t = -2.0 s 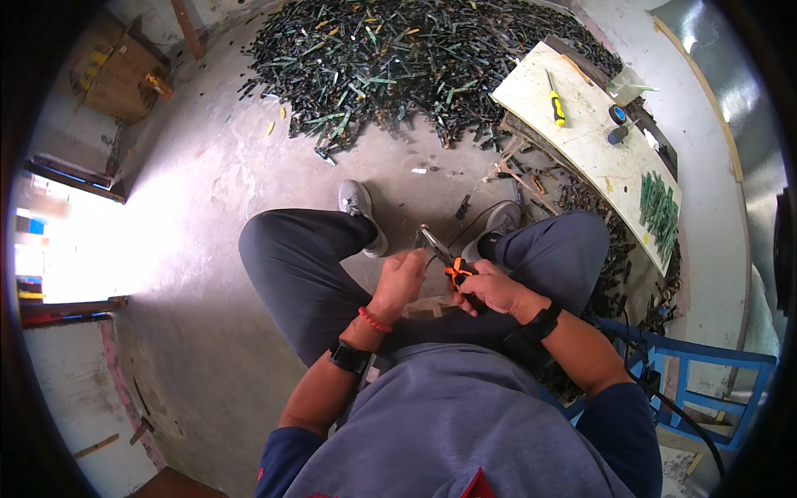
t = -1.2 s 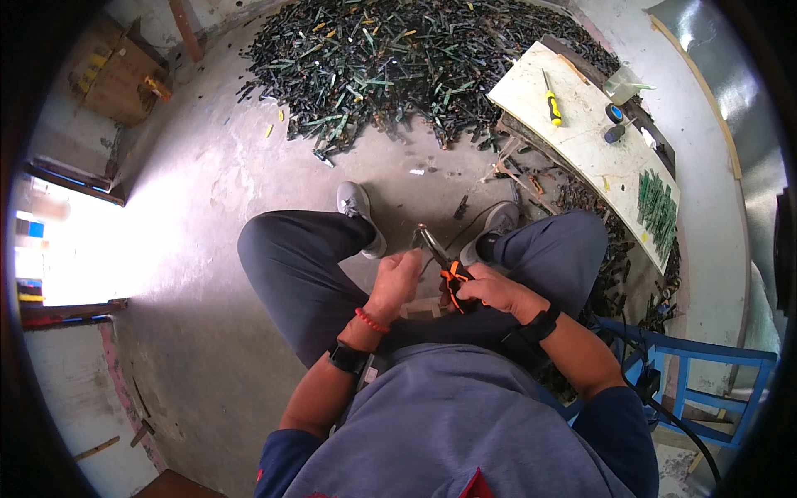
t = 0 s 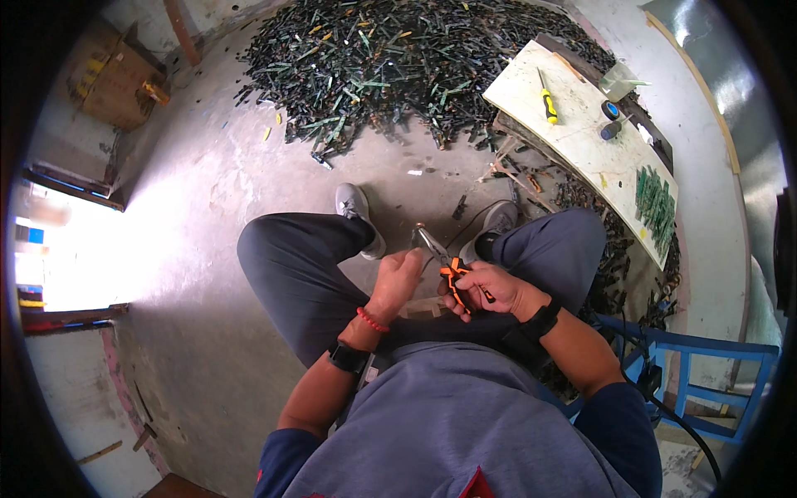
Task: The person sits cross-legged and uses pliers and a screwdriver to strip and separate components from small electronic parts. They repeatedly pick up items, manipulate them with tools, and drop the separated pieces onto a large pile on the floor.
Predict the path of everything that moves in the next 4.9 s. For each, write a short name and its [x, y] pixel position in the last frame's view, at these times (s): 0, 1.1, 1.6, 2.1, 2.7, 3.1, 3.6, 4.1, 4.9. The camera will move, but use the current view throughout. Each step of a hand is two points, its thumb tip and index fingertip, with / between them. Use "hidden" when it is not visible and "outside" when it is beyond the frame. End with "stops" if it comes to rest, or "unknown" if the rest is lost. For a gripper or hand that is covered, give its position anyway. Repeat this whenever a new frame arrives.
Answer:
right hand: [458, 283]/[443, 289] [450, 281]/[457, 283] [452, 280]/[460, 280] [453, 280]/[445, 292] [450, 277]/[451, 293] [455, 268]/[463, 268] [453, 280]/[441, 287] [452, 283]/[440, 288] [456, 281]/[467, 280]

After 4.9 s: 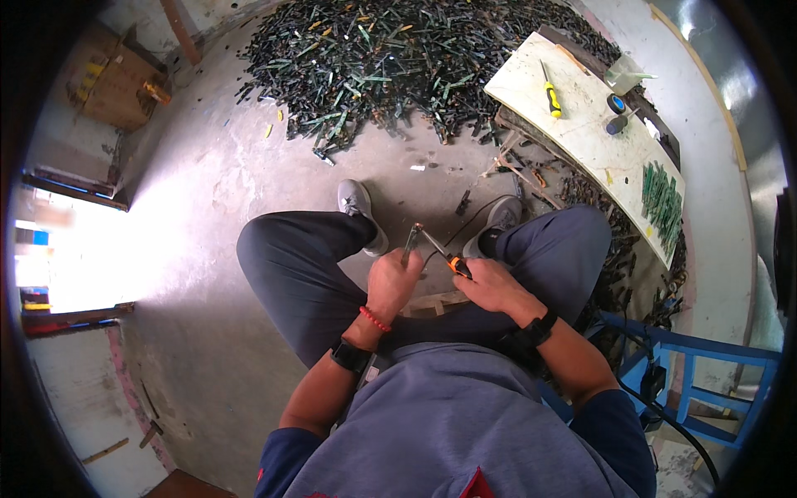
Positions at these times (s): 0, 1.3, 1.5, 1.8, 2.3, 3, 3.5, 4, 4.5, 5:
orange and black long-nose pliers: [451, 259] [449, 261] [447, 260] [445, 261] [427, 263] [444, 253] [443, 250] [443, 251] [442, 252] [444, 258]
right hand: [457, 279]/[469, 278] [457, 278]/[469, 278] [456, 277]/[466, 274] [454, 277]/[463, 274] [439, 278]/[427, 284] [453, 274]/[453, 265] [453, 269]/[458, 259] unknown

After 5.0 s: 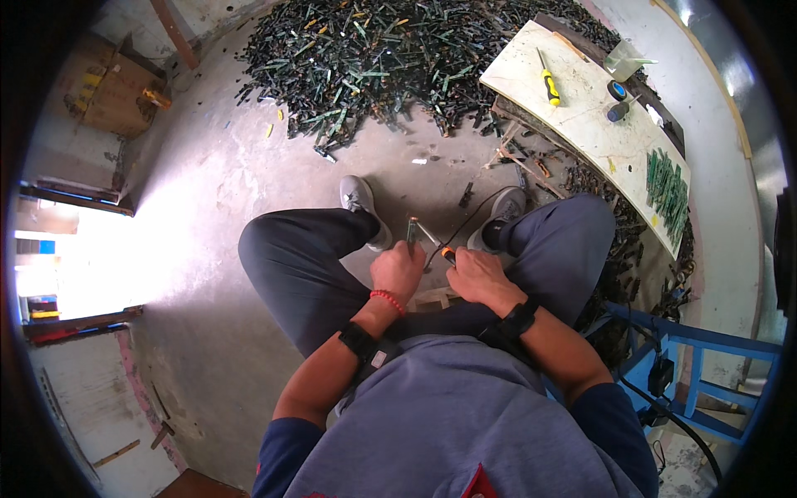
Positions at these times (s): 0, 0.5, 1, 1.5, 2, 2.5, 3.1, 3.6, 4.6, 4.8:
orange and black long-nose pliers: [446, 251] [441, 252] [463, 219] [443, 248] [439, 256] stops
right hand: [455, 269]/[463, 267] [449, 268]/[456, 263] [461, 244]/[448, 241] [451, 272]/[444, 274] [450, 276]/[442, 278] [450, 278]/[446, 282] [453, 274]/[459, 274] stops

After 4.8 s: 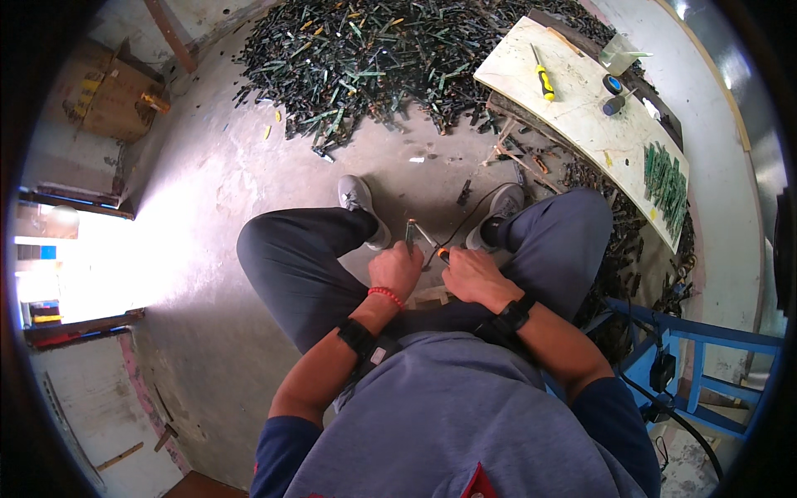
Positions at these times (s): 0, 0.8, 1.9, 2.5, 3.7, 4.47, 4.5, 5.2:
left hand: [416, 247]/[403, 257] [413, 246]/[402, 255] [406, 233]/[407, 254] [409, 234]/[410, 256] [408, 239]/[410, 260] [400, 232]/[399, 255] [400, 233]/[400, 255] [409, 236]/[404, 257]
right hand: [448, 269]/[458, 266] [444, 270]/[434, 277] [442, 273]/[431, 272] [442, 267]/[432, 271] [442, 262]/[450, 272] [454, 257]/[453, 265] [453, 260]/[450, 268] [448, 264]/[443, 271]

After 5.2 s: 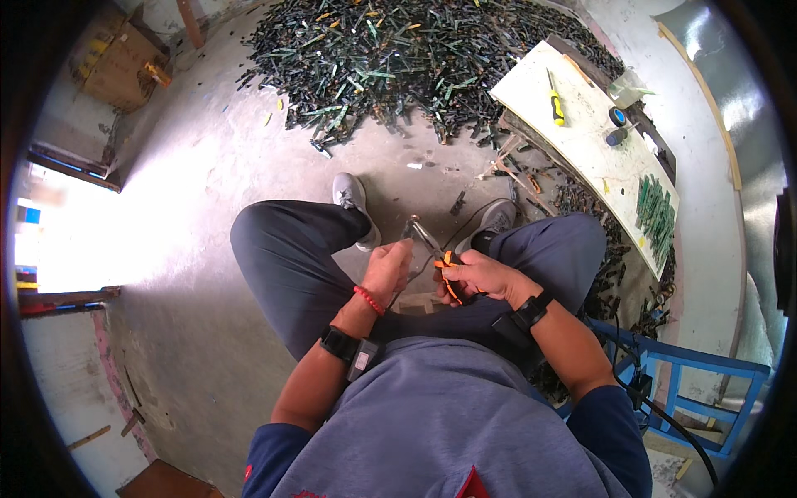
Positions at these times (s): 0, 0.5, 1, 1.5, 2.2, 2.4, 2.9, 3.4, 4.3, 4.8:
orange and black long-nose pliers: [443, 259] [443, 257] [446, 257] [444, 259] [447, 257] [447, 258] [450, 248] [456, 254] [465, 211] [466, 211]
small green circuit board strip: [408, 232] [408, 232] [408, 234] [411, 233] [410, 235] [409, 236] [415, 226] [410, 232] [432, 248] [432, 245]
left hand: [408, 241]/[401, 261] [410, 241]/[406, 261] [410, 243]/[410, 263] [410, 244]/[410, 265] [412, 247]/[411, 265] [412, 248]/[408, 265] [411, 236]/[403, 259] [406, 238]/[402, 262] [422, 246]/[420, 274] [420, 244]/[418, 272]
right hand: [444, 272]/[437, 278] [444, 270]/[439, 275] [450, 267]/[443, 278] [449, 268]/[440, 277] [449, 267]/[445, 278] [449, 266]/[446, 278] [447, 259]/[455, 257] [464, 255]/[453, 277] [447, 227]/[445, 223] [448, 233]/[443, 220]

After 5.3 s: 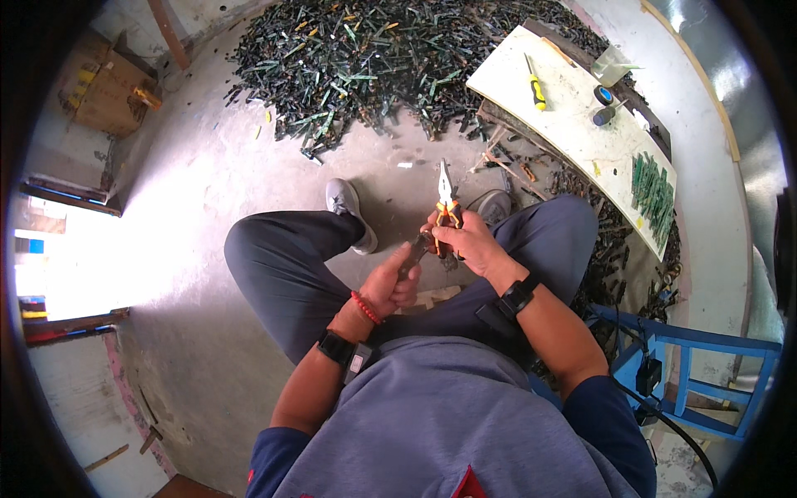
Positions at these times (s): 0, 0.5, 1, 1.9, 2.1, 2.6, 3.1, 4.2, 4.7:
orange and black long-nose pliers: [447, 208] [449, 212] [445, 265] stops
right hand: [436, 230]/[430, 221] [443, 228]/[435, 225] [450, 284]/[438, 283] [447, 281]/[435, 281] stops

